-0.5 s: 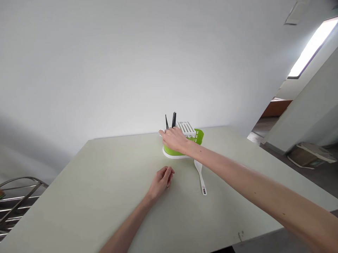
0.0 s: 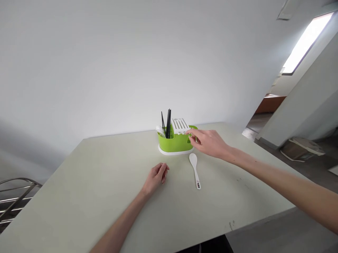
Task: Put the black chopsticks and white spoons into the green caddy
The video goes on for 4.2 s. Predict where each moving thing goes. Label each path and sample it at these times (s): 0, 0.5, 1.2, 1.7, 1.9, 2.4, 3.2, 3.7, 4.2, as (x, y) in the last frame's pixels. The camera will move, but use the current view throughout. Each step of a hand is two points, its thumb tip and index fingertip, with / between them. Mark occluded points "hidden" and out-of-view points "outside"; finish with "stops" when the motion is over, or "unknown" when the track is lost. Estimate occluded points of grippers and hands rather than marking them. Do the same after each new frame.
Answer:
white plastic spoon: (195, 170) (196, 168) (172, 128) (163, 133) (163, 133) stops
left hand: (167, 163)/(168, 171) (168, 162)/(168, 171) (167, 164)/(169, 173) (166, 165)/(169, 174) (167, 165)/(169, 174) (167, 165)/(169, 174) (167, 165)/(169, 174) (168, 164)/(169, 173) (158, 166)/(158, 175)
right hand: (193, 138)/(186, 135) (192, 159)/(195, 154) (171, 121)/(170, 122) (164, 127)/(162, 128) (165, 127)/(164, 128) (167, 132)/(166, 134) (164, 144)/(160, 135) (193, 146)/(196, 129) (196, 150)/(192, 141)

